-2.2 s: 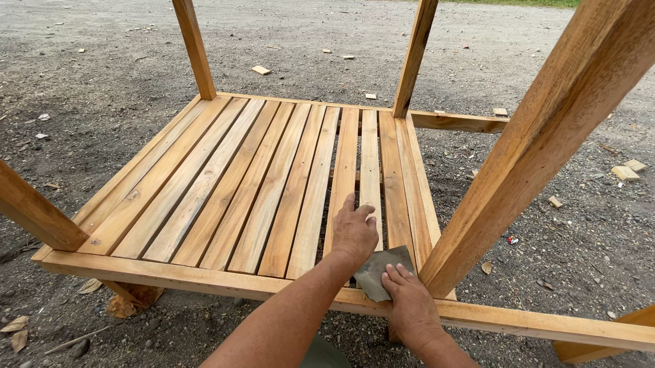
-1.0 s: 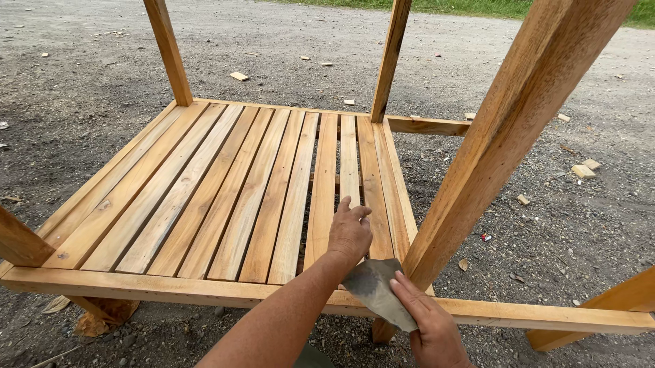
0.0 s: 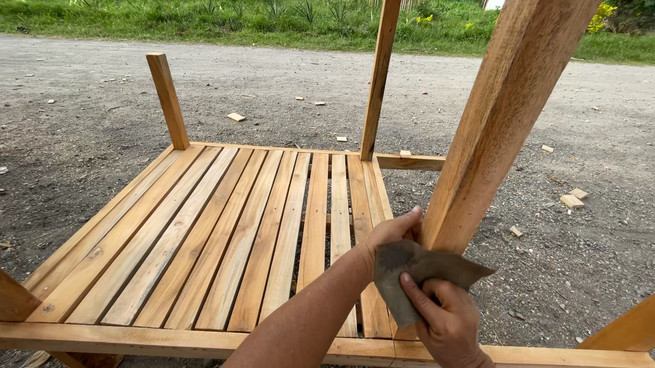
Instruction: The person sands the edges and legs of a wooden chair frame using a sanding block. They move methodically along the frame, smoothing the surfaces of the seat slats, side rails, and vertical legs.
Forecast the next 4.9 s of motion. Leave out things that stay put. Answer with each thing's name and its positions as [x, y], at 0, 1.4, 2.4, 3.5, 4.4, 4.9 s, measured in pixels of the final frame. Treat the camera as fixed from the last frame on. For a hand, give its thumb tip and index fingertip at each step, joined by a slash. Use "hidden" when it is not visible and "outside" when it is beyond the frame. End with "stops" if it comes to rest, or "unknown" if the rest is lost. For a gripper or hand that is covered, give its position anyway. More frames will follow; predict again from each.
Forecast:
dark gray sandpaper sheet: [422, 274] [436, 249] [495, 138] [476, 160] [540, 26] outside
left hand: [421, 206]/[449, 233] [404, 160]/[438, 186] [385, 174]/[432, 184] [367, 179]/[420, 194] [396, 179]/[438, 201] [398, 177]/[437, 200]
right hand: [414, 306]/[405, 276] [426, 286]/[418, 265] [463, 191]/[464, 172] [451, 209]/[451, 188] [486, 91]/[495, 78] outside

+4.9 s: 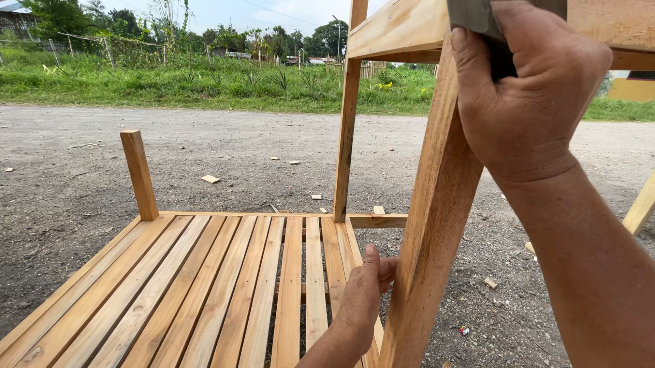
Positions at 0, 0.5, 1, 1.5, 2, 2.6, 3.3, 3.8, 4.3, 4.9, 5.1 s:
dark gray sandpaper sheet: [489, 18] [524, 23] [418, 345] [432, 323] [426, 347] outside outside [435, 345] [440, 325] [434, 343] [441, 306]
left hand: [365, 247]/[406, 266] [371, 255]/[405, 275] [362, 262]/[402, 280] [361, 262]/[401, 281] [367, 264]/[402, 282] [368, 268]/[398, 287] [363, 270]/[394, 287] [361, 272]/[381, 277] [365, 279]/[368, 275] [362, 272]/[365, 270] [362, 271]/[364, 270]
right hand: [469, 48]/[470, 42] [489, 34]/[489, 30] [400, 352]/[398, 340] [417, 326]/[424, 314] [418, 353]/[417, 345] [432, 363]/[427, 355] outside/[414, 361] [427, 343]/[411, 341] [431, 324]/[413, 324] [430, 328]/[409, 328] [443, 298]/[419, 305]

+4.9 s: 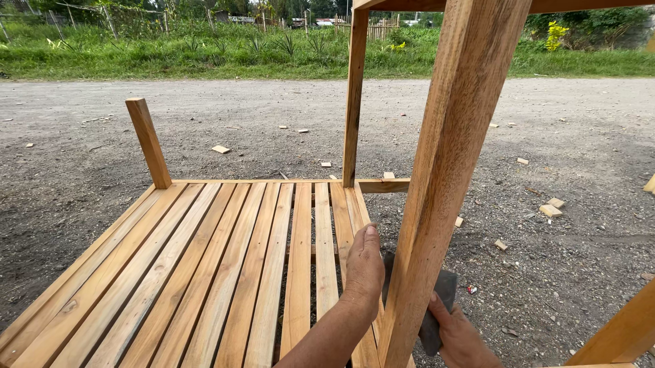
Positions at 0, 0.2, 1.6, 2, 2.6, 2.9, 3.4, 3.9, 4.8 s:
dark gray sandpaper sheet: [440, 296] [448, 262] [482, 191] [516, 60] [525, 43] [529, 38] [518, 63] [510, 71] [492, 133]
left hand: [370, 230]/[373, 229] [369, 229]/[372, 230] [371, 227]/[381, 234] [379, 233]/[382, 238] [379, 237]/[375, 238] [391, 192]/[394, 189] [396, 137]/[401, 130] [391, 105]/[387, 102] [384, 115]/[387, 112]
right hand: [436, 283]/[416, 284] [450, 254]/[426, 262] [479, 184]/[450, 177] [529, 55]/[484, 57] [543, 20]/[496, 18] outside [528, 32]/[491, 40] [522, 40]/[486, 55] [498, 102]/[466, 114]

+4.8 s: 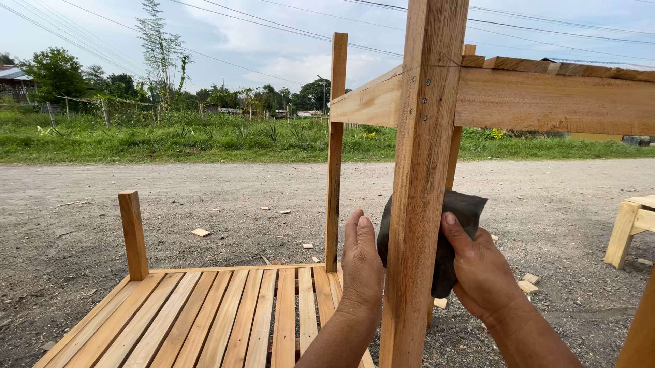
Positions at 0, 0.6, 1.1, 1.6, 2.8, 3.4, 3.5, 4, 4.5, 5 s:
dark gray sandpaper sheet: [450, 230] [456, 180] [458, 183] [461, 204] [462, 176] [455, 237] [448, 289] [442, 337] [442, 354] [441, 365]
left hand: [361, 215]/[364, 210] [358, 224]/[362, 217] [356, 229]/[361, 222] [363, 233]/[367, 228] [359, 242]/[365, 236] [358, 246]/[365, 241] [361, 246]/[367, 240] [358, 252]/[359, 247] [360, 263]/[361, 259] [368, 267]/[371, 265]
right hand: [450, 207]/[428, 214] [457, 160]/[436, 167] [458, 169]/[435, 178] [463, 198]/[432, 208] [466, 173]/[439, 178] [449, 241]/[423, 248] [441, 274]/[416, 281] [438, 322]/[415, 322] [437, 339]/[416, 334] [436, 345]/[415, 341]

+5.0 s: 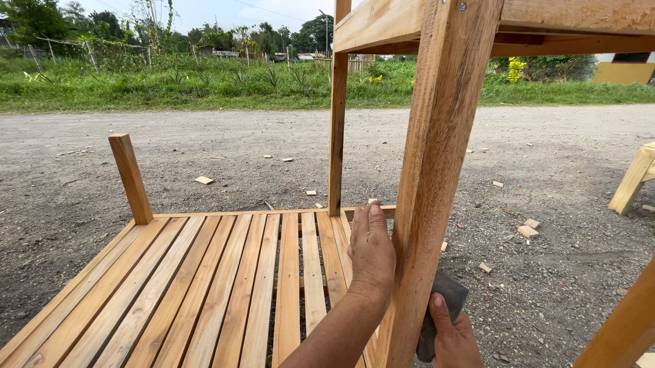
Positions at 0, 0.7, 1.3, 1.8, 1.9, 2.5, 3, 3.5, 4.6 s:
dark gray sandpaper sheet: [443, 303] [445, 295] [444, 305] [441, 307] [445, 295] [430, 330] [435, 339] [438, 346] [430, 351]
left hand: [373, 210]/[376, 208] [376, 246]/[385, 252] [370, 258]/[385, 271] [371, 260]/[385, 274] [371, 258]/[383, 270] [371, 257]/[375, 261] [373, 264]/[387, 277] [375, 266]/[390, 280] [369, 263]/[379, 268]
right hand: [439, 285]/[419, 281] [439, 293]/[416, 298] [441, 308]/[416, 309] [440, 305]/[419, 306] [448, 300]/[425, 298] [425, 329]/[407, 325] [430, 342]/[414, 337] [432, 356]/[424, 340] [421, 346]/[423, 324]

